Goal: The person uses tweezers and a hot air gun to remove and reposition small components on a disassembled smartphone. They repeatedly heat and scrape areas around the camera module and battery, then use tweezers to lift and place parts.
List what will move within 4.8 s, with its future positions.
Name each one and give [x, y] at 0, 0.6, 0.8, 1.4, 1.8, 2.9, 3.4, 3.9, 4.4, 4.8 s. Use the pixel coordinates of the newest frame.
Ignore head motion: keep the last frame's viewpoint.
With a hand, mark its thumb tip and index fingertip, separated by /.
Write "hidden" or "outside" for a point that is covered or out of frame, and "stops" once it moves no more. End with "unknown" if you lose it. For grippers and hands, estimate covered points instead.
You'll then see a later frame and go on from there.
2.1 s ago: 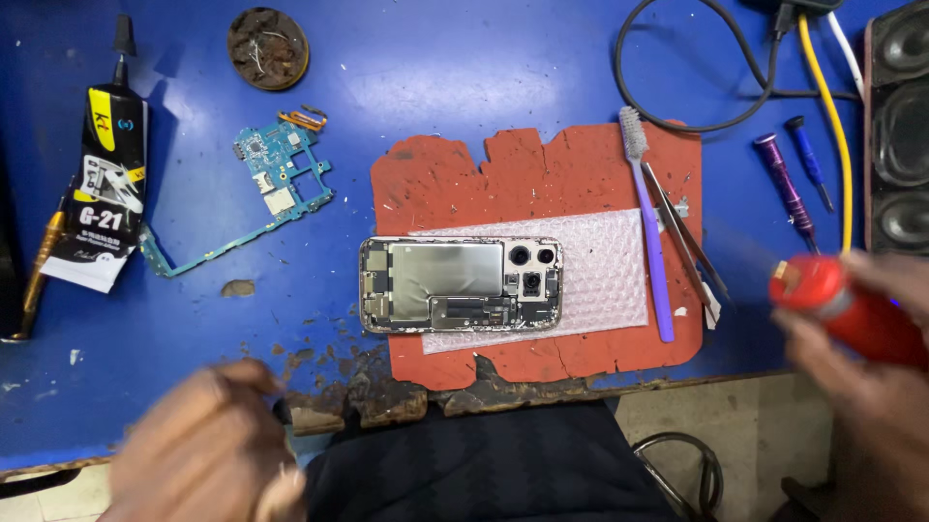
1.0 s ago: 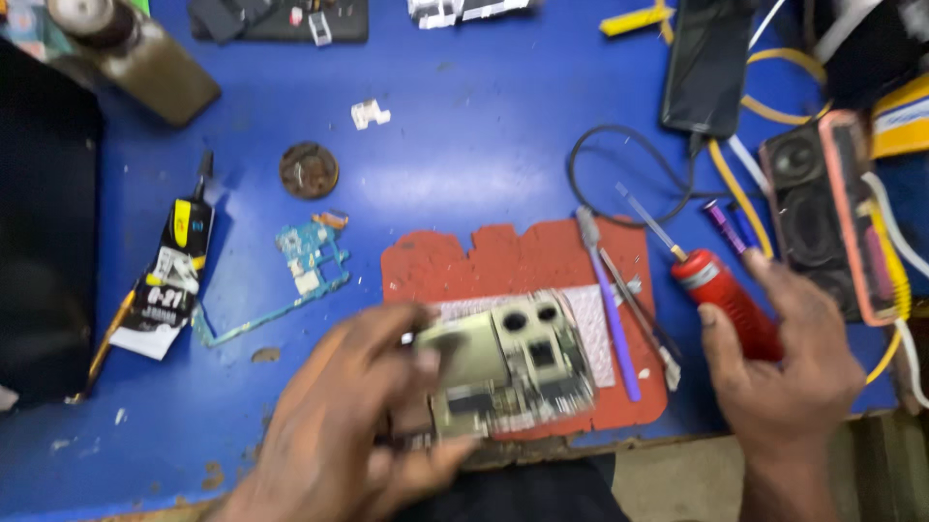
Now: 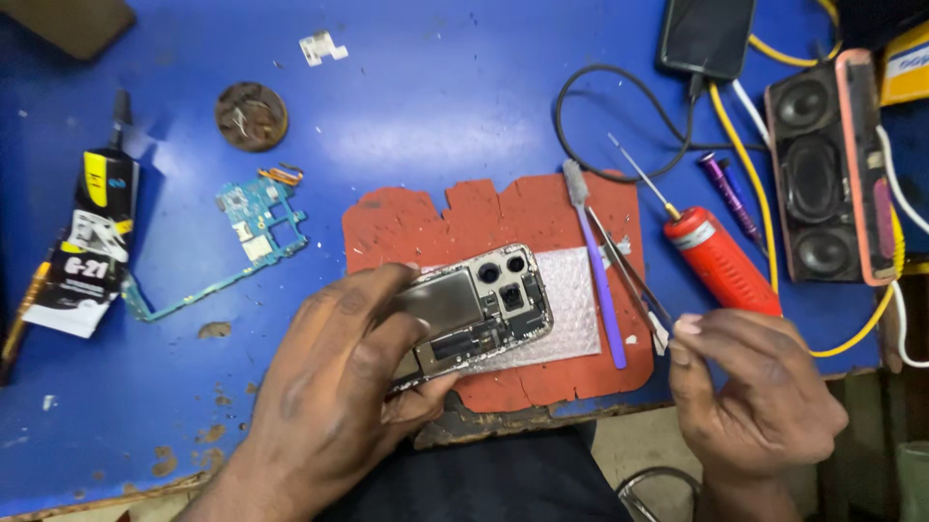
disassembled smartphone: [450, 319] [441, 304] [454, 313] [444, 327] [438, 336] [442, 318] stops
metal tweezers: [630, 270] [630, 270] [630, 270] [630, 270] [630, 270] [708, 369] [675, 344] [662, 337] [656, 331] [708, 380]
left hand: [449, 377]/[412, 315] [443, 356]/[416, 280] [442, 364]/[393, 317] [451, 348]/[410, 287] [449, 380]/[392, 322] [351, 335]/[370, 311] [435, 380]/[427, 285] stops
right hand: [676, 324]/[697, 323] [572, 331]/[573, 314] [600, 320]/[617, 308] [667, 320]/[692, 311] [706, 291]/[719, 278] [618, 361]/[641, 343] [578, 361]/[615, 321] [571, 361]/[600, 321] [569, 358]/[600, 317] [619, 361]/[651, 342]

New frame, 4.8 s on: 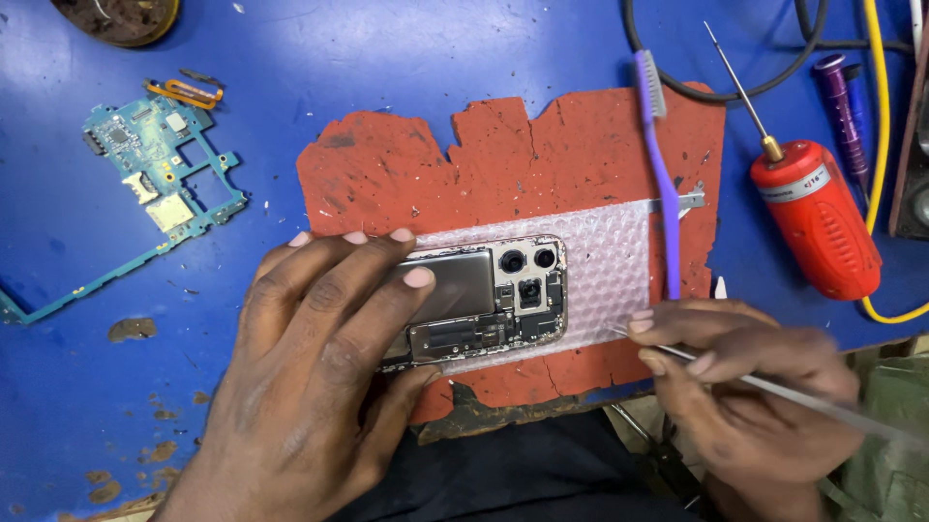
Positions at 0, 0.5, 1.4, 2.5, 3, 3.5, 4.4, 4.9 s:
metal tweezers: [774, 387] [808, 373] [805, 387] [668, 383] [667, 369] [664, 372] stops
left hand: [429, 376]/[415, 278] [437, 380]/[415, 282] [456, 389]/[406, 283] [458, 381]/[432, 273] [468, 383]/[431, 274] stops
right hand: [662, 353]/[716, 345] [721, 357]/[719, 345] [711, 360]/[750, 348] [581, 303]/[614, 293] [579, 301]/[616, 271] [572, 285]/[609, 261] [573, 310]/[611, 293] [569, 310]/[606, 297]

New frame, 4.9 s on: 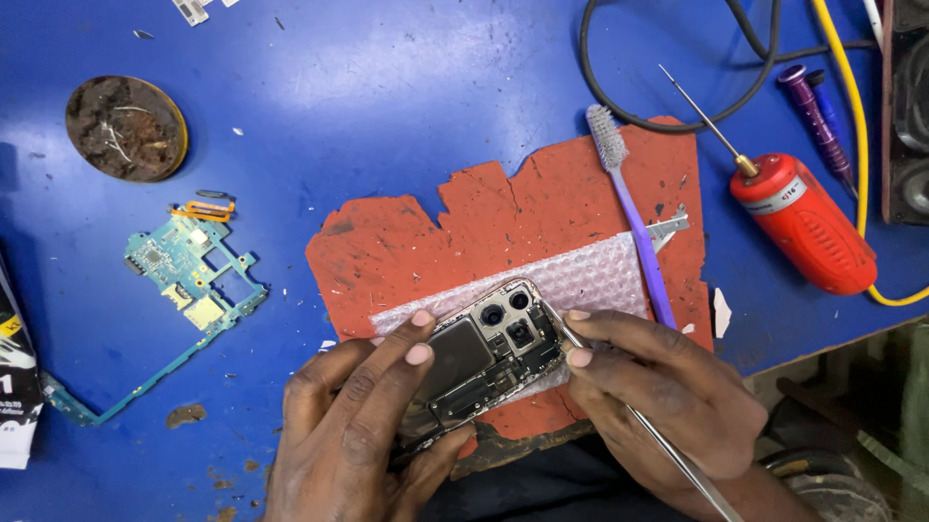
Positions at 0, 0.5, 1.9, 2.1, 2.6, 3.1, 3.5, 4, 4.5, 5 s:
metal tweezers: [647, 426] [641, 432] [644, 426] [648, 423] [643, 416] [639, 420] [640, 414] [654, 402] [666, 381] [686, 400]
right hand: [557, 363]/[586, 353] [552, 361]/[574, 349] [556, 360]/[583, 350] [563, 364]/[592, 353] [561, 350]/[588, 344] [552, 347]/[582, 343] [555, 342]/[593, 343] [558, 329]/[584, 326] [558, 332]/[583, 326] [577, 348]/[607, 337]

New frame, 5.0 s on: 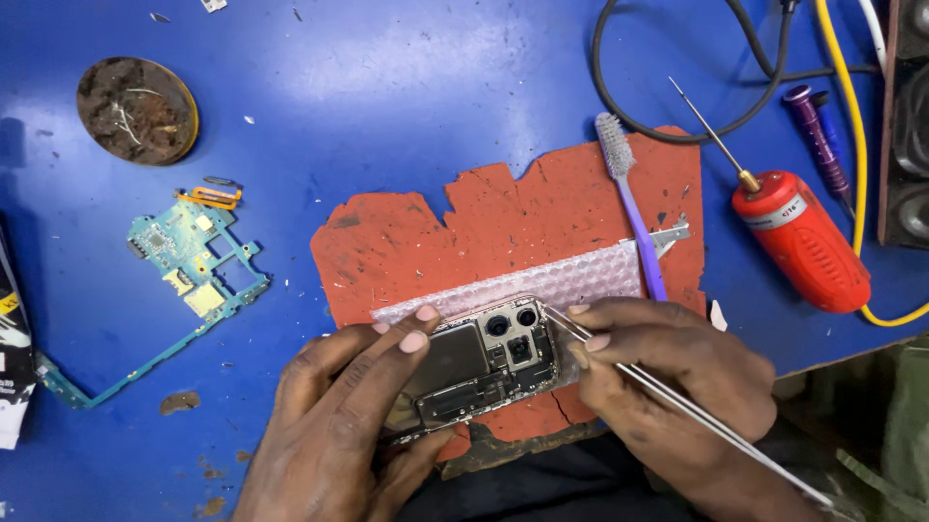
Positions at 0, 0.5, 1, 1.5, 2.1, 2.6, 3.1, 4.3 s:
disassembled smartphone: [450, 373] [452, 371] [453, 372] [453, 371] [453, 373] [454, 373] [452, 373] [430, 382]
metal tweezers: [685, 405] [664, 417] [672, 402] [691, 400] [699, 382] [702, 389] [694, 374] [654, 382]
left hand: [454, 445]/[411, 336] [456, 443]/[414, 333] [453, 447]/[416, 332] [449, 446]/[415, 325] [450, 445]/[417, 327] [450, 445]/[414, 331] [446, 446]/[413, 337] [428, 457]/[396, 338]
right hand: [577, 351]/[607, 340] [562, 350]/[597, 342] [571, 348]/[591, 340] [574, 337]/[608, 328] [580, 337]/[601, 322] [584, 339]/[613, 326] [576, 336]/[603, 322] [534, 351]/[545, 337]

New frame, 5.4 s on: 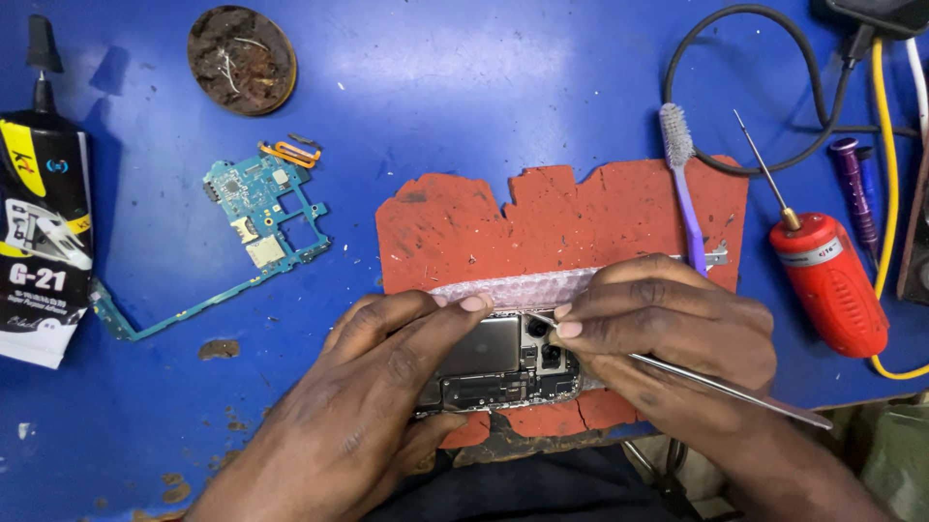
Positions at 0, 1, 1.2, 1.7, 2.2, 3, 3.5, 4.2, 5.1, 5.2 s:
disassembled smartphone: [476, 362] [465, 356] [465, 357] [460, 357] [502, 336] [526, 339] [522, 342] [517, 345] [508, 340] [507, 340]
metal tweezers: [679, 371] [674, 371] [651, 377] [634, 368] [780, 403] [700, 493] [700, 492] [682, 515] [692, 439] [689, 438]
left hand: [465, 436]/[463, 312] [412, 423]/[383, 299] [409, 426]/[385, 299] [408, 424]/[380, 293] [513, 499]/[452, 389] [493, 361]/[601, 305] [488, 366]/[577, 300] [498, 372]/[579, 306] [534, 395]/[591, 319] [534, 393]/[589, 316]
right hand: [559, 343]/[572, 322] [569, 330]/[593, 323] [546, 342]/[577, 334] [538, 339]/[554, 325] [705, 374]/[742, 362] [613, 454]/[647, 439] [603, 451]/[634, 435] [578, 476]/[605, 450] [615, 436]/[635, 423] [616, 436]/[636, 423]

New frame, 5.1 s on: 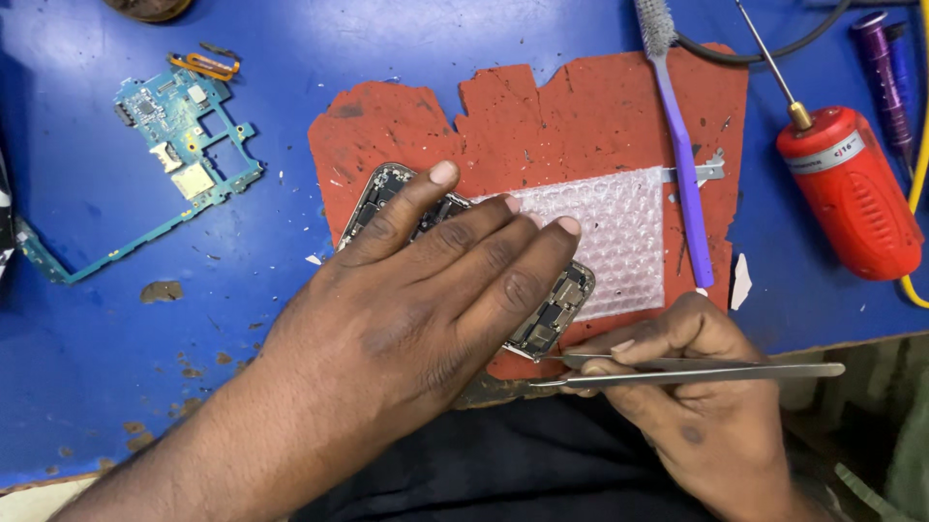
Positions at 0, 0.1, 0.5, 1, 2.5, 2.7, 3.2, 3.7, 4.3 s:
metal tweezers: [691, 373] [689, 372] [681, 377] [677, 387] [685, 398] [678, 400] [671, 399] [681, 404] [665, 405]
left hand: [503, 323]/[557, 230] [503, 321]/[555, 227] [510, 326]/[553, 223] [512, 335]/[548, 227] [513, 323]/[559, 220] [527, 345]/[562, 225] [525, 345]/[558, 227] [517, 338]/[555, 225] [521, 335]/[558, 224]
right hand: [608, 375]/[629, 360] [610, 375]/[630, 360] [605, 375]/[621, 364] [599, 378]/[616, 368] [603, 387]/[627, 376] [592, 385]/[620, 378] [588, 386]/[612, 377] [599, 390]/[623, 379] [584, 385]/[609, 376]

